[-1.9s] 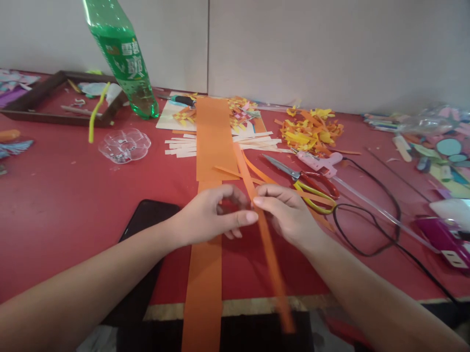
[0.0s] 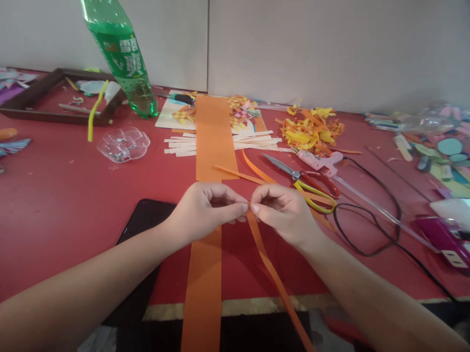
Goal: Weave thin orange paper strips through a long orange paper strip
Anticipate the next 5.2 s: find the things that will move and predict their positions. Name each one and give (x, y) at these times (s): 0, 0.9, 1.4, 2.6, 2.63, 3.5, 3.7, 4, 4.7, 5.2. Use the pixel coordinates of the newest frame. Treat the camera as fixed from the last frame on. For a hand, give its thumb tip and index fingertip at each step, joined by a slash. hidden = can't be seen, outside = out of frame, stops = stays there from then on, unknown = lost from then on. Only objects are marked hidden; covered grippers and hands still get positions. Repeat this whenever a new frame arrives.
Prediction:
thin folded orange paper strip: (269, 266) (269, 247) (257, 219) (248, 209) (248, 210) (246, 203) (244, 199) (236, 188) (241, 217) (269, 232)
left hand: (250, 211)/(247, 211) (235, 173)/(228, 178) (209, 155)/(205, 163) (254, 210)/(240, 210) (255, 210)/(240, 211) (252, 205)/(235, 205) (248, 189)/(232, 195) (232, 169)/(216, 180) (236, 179)/(221, 188) (240, 176)/(226, 180)
right hand: (251, 206)/(254, 209) (251, 206)/(255, 207) (251, 208)/(253, 210) (250, 205)/(252, 208) (249, 205)/(252, 208) (248, 202)/(253, 204) (249, 203)/(253, 206) (250, 204)/(253, 206) (263, 184)/(256, 191) (255, 211)/(272, 222)

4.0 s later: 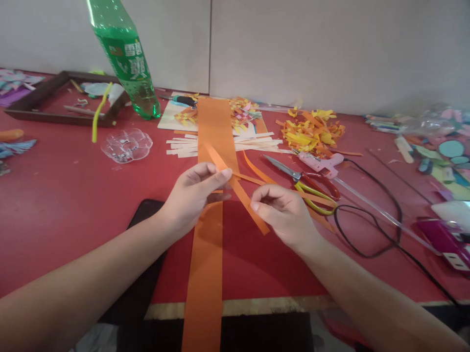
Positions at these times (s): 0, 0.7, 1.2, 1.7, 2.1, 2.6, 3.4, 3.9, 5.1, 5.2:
thin folded orange paper strip: (238, 189) (243, 217) (270, 232) (257, 242) (269, 254) (274, 252) (278, 256) (282, 255) (287, 260) (288, 261)
left hand: (233, 170)/(218, 181) (238, 180)/(223, 188) (242, 177)/(228, 181) (243, 185)/(234, 178) (247, 194)/(239, 189) (241, 188)/(235, 170) (247, 195)/(232, 167) (247, 204)/(231, 169) (251, 215)/(240, 181) (253, 216)/(240, 181)
right hand: (251, 204)/(254, 207) (264, 185)/(257, 192) (256, 211)/(273, 223) (255, 187)/(251, 204) (250, 199)/(249, 213) (253, 197)/(254, 193) (245, 203)/(246, 194) (245, 202)/(244, 192) (247, 201)/(248, 200) (246, 203)/(248, 200)

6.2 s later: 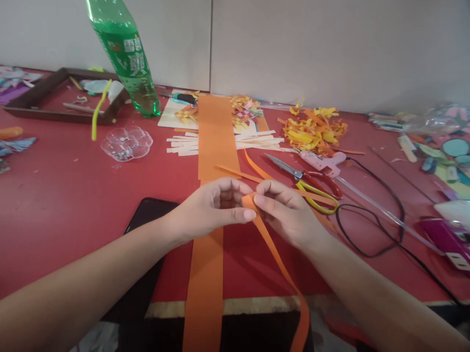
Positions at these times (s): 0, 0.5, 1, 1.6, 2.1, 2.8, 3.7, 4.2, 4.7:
thin folded orange paper strip: (279, 262) (275, 258) (283, 245) (277, 267) (272, 273) (274, 270) (273, 272) (274, 270) (246, 272)
left hand: (257, 216)/(250, 199) (242, 189)/(237, 191) (237, 179)/(234, 187) (251, 202)/(248, 213) (251, 203)/(246, 212) (252, 201)/(247, 211) (250, 197)/(245, 209) (253, 196)/(247, 209) (249, 191)/(242, 206)
right hand: (253, 196)/(256, 202) (252, 202)/(249, 190) (257, 207)/(249, 189) (248, 201)/(252, 205) (250, 201)/(255, 206) (251, 202)/(255, 208) (252, 199)/(259, 209) (253, 194)/(258, 203) (250, 198)/(254, 204)

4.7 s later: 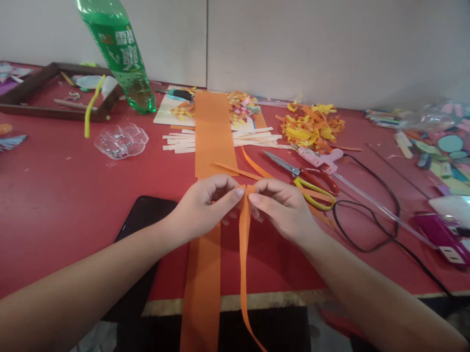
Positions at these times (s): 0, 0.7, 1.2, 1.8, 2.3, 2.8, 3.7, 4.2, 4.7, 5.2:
thin folded orange paper strip: (243, 269) (245, 267) (244, 265) (251, 265) (248, 260) (254, 257) (241, 250) (239, 248) (242, 245) (248, 244)
right hand: (247, 194)/(251, 201) (249, 192)/(257, 202) (248, 195)/(257, 206) (250, 193)/(260, 205) (249, 195)/(259, 208) (251, 192)/(260, 204) (250, 193)/(257, 206) (250, 197)/(256, 211) (248, 196)/(254, 209) (253, 191)/(257, 203)

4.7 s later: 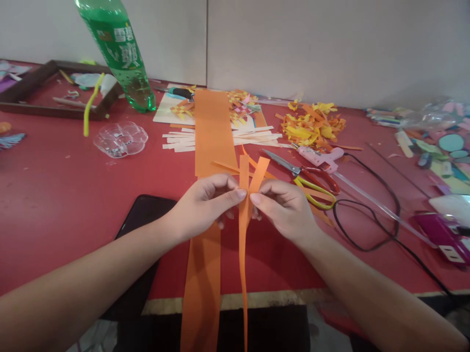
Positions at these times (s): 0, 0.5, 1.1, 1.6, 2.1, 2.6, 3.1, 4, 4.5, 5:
thin folded orange paper strip: (242, 244) (248, 243) (245, 237) (250, 235) (251, 230) (254, 229) (254, 225) (255, 217) (253, 219) (253, 213)
left hand: (247, 190)/(236, 202) (250, 193)/(242, 207) (247, 191)/(238, 205) (252, 197)/(243, 209) (248, 193)/(239, 204) (253, 199)/(243, 212) (250, 193)/(241, 207) (248, 192)/(243, 205) (254, 200)/(249, 213) (249, 194)/(242, 207)

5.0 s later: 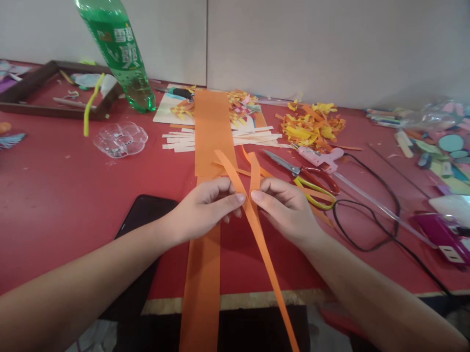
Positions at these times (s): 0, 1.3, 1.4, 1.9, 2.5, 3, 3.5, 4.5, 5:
thin folded orange paper strip: (253, 213) (250, 209) (249, 208) (252, 210) (250, 206) (251, 206) (250, 201) stops
left hand: (249, 194)/(242, 207) (251, 196)/(242, 211) (250, 195)/(240, 211) (252, 199)/(247, 212) (250, 196)/(247, 206) (251, 199)/(248, 212) (250, 194)/(247, 206) (254, 196)/(249, 214) (251, 197)/(247, 211)

